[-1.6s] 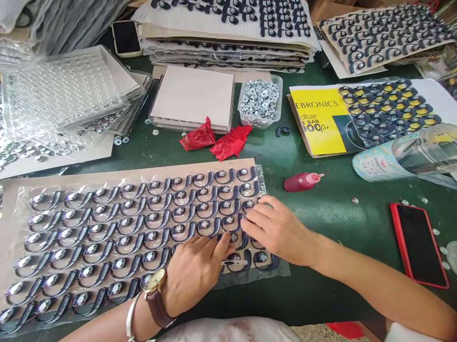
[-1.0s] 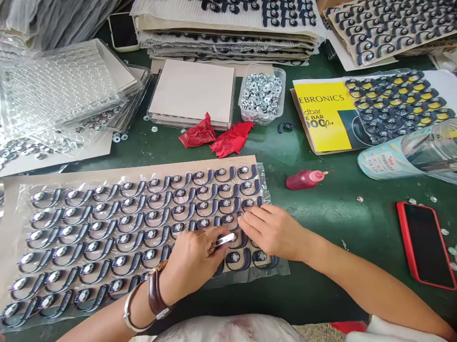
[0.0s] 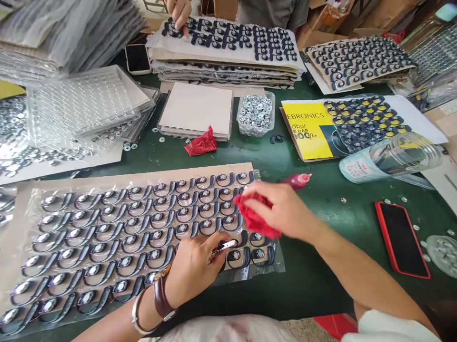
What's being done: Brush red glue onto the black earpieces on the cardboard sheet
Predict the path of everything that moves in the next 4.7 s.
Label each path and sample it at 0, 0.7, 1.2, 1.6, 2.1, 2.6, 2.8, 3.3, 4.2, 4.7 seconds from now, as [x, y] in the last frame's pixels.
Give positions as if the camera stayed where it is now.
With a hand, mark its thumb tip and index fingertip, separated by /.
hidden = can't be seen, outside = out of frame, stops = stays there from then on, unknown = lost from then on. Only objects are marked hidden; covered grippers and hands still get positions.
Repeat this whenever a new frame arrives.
red glue squeeze bottle: [296, 181] [296, 181] [296, 181] [296, 181] [296, 181] [296, 181] [296, 181] [289, 177] [277, 171] [249, 160]
larger red cloth rag: [257, 216] [250, 240] [248, 242] [248, 242] [251, 244] [278, 245] [290, 245] [276, 196] [296, 227] [296, 227]
metal tweezers: [226, 246] [225, 253] [227, 242] [235, 235] [234, 236] [233, 237] [228, 235] [174, 242] [194, 251] [208, 233]
left hand: [223, 246]/[228, 240] [220, 248]/[227, 242] [215, 242]/[229, 232] [220, 230]/[227, 232] [216, 227]/[226, 232] [214, 228]/[225, 231] [215, 231]/[227, 231] [172, 223]/[192, 202] [203, 230]/[220, 214] [219, 218]/[226, 203]
right hand: [246, 198]/[242, 198] [251, 231]/[239, 229] [245, 232]/[240, 235] [247, 236]/[243, 238] [247, 235]/[244, 239] unknown

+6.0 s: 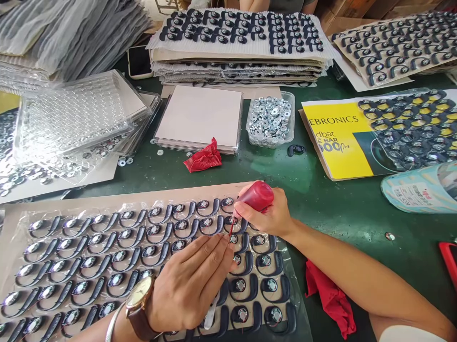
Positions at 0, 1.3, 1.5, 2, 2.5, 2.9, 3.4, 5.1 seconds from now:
red glue squeeze bottle: [255, 199] [260, 198] [258, 198] [258, 205] [254, 219] [251, 222] [253, 216] hidden
metal tweezers: [213, 308] [198, 286] [192, 272] [183, 251] outside outside outside [194, 284]
left hand: [225, 272]/[234, 254] [215, 255]/[231, 247] [212, 248]/[228, 241] [211, 236]/[223, 233] [221, 292]/[230, 275] [222, 297]/[232, 279] [220, 297]/[231, 279] [217, 254]/[228, 238]
right hand: [234, 206]/[239, 205] [240, 202]/[246, 211] [239, 204]/[246, 210] [237, 215]/[245, 214] [230, 236]/[243, 227] [227, 238]/[239, 227] [229, 229]/[243, 225] unknown

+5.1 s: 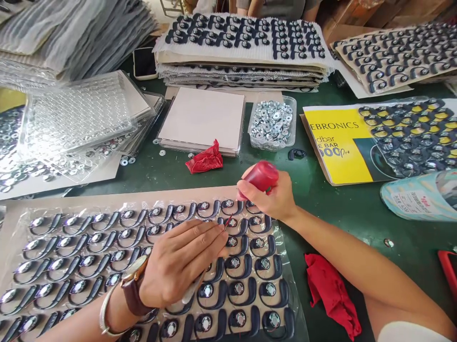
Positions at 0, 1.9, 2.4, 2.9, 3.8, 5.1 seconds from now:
red glue squeeze bottle: hidden [253, 178] [255, 179] [255, 180] [308, 244] [336, 332]
metal tweezers: [194, 285] [197, 261] [195, 256] [187, 236] outside hidden
left hand: [217, 255]/[228, 240] [216, 235]/[228, 227] [212, 232]/[229, 225] [213, 220]/[224, 217] outside outside

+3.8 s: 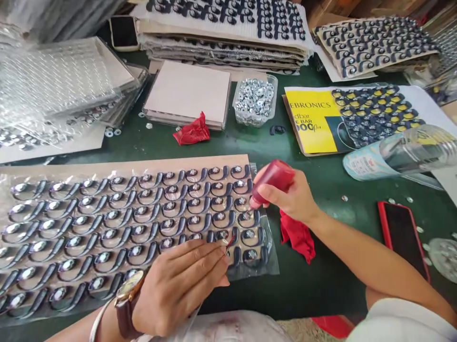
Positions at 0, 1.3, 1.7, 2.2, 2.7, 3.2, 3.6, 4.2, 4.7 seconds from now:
red glue squeeze bottle: [271, 181] [291, 245] [291, 240] [291, 237] [291, 236] [292, 237] [290, 247] [288, 244] [287, 212]
metal tweezers: [187, 326] hidden outside outside outside outside [217, 301] outside [226, 341]
left hand: [224, 274]/[230, 261] [254, 318]/[261, 300] [253, 318]/[260, 299] [251, 315]/[258, 298] [251, 312]/[258, 296] [252, 304]/[260, 291] [243, 277]/[256, 276] [252, 312]/[257, 295] [248, 287]/[256, 275]
right hand: [257, 186]/[256, 184] [270, 256]/[273, 242] [270, 248]/[276, 241] [271, 244]/[275, 243] [271, 242]/[274, 240] [272, 245]/[278, 246] [268, 259]/[277, 249] [267, 257]/[272, 244] [271, 225]/[272, 219]

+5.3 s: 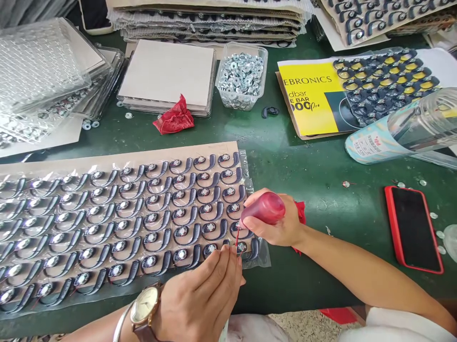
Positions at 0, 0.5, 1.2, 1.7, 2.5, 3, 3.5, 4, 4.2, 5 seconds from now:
red glue squeeze bottle: [264, 209] [269, 203] [269, 201] [267, 206] [265, 180] [256, 188] [262, 181] [261, 180] [262, 180] [258, 192]
metal tweezers: [225, 329] [223, 328] [210, 319] [196, 304] [201, 285] [215, 291] [214, 288] [209, 284] [204, 281] [182, 237]
left hand: [237, 279]/[240, 268] [235, 279]/[240, 268] [231, 271]/[238, 259] [225, 260]/[236, 254] [224, 248]/[232, 235] [231, 253]/[235, 239] [229, 254]/[235, 239] [226, 249]/[234, 237] [224, 245]/[233, 234] [212, 220]/[225, 216]
right hand: [242, 221]/[252, 217] [247, 210]/[253, 210] [248, 206]/[256, 212] [246, 216]/[253, 215] [242, 191]/[248, 189] [234, 199]/[243, 196] [239, 190]/[246, 189] [240, 185]/[246, 194] [242, 184]/[248, 196] [233, 208]/[243, 195]

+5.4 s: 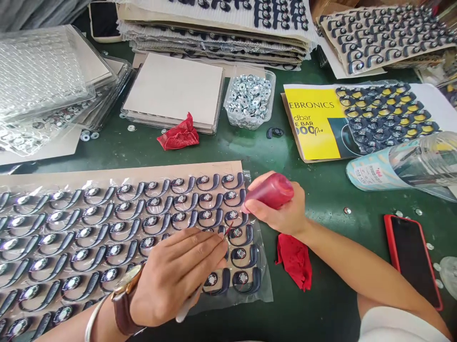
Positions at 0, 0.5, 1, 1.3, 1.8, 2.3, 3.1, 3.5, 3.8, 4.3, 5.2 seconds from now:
red glue squeeze bottle: [269, 193] [258, 200] [258, 196] [260, 189] [262, 190] [262, 188] [261, 196] [265, 171] [261, 171] [254, 175] [256, 171]
metal tweezers: [186, 307] [211, 304] [210, 304] [209, 303] [207, 303] [206, 300] [186, 249] [187, 273] [205, 259] [220, 273] [214, 273]
left hand: [217, 262]/[230, 250] [224, 269]/[234, 249] [226, 265]/[234, 248] [224, 263]/[234, 247] [224, 263]/[234, 249] [224, 261]/[235, 247] [216, 230]/[229, 228] [216, 238]/[228, 226] [219, 231]/[231, 218] [230, 246]/[236, 228] [228, 241]/[235, 225]
right hand: [244, 208]/[252, 205] [236, 210]/[243, 205] [235, 205]/[242, 201] [239, 195]/[244, 198] [240, 195]/[245, 195] [241, 192]/[246, 200] [239, 203]/[245, 203] [244, 178]/[249, 179] [241, 176]/[244, 182] [235, 181]/[240, 179] [236, 174]/[241, 176]

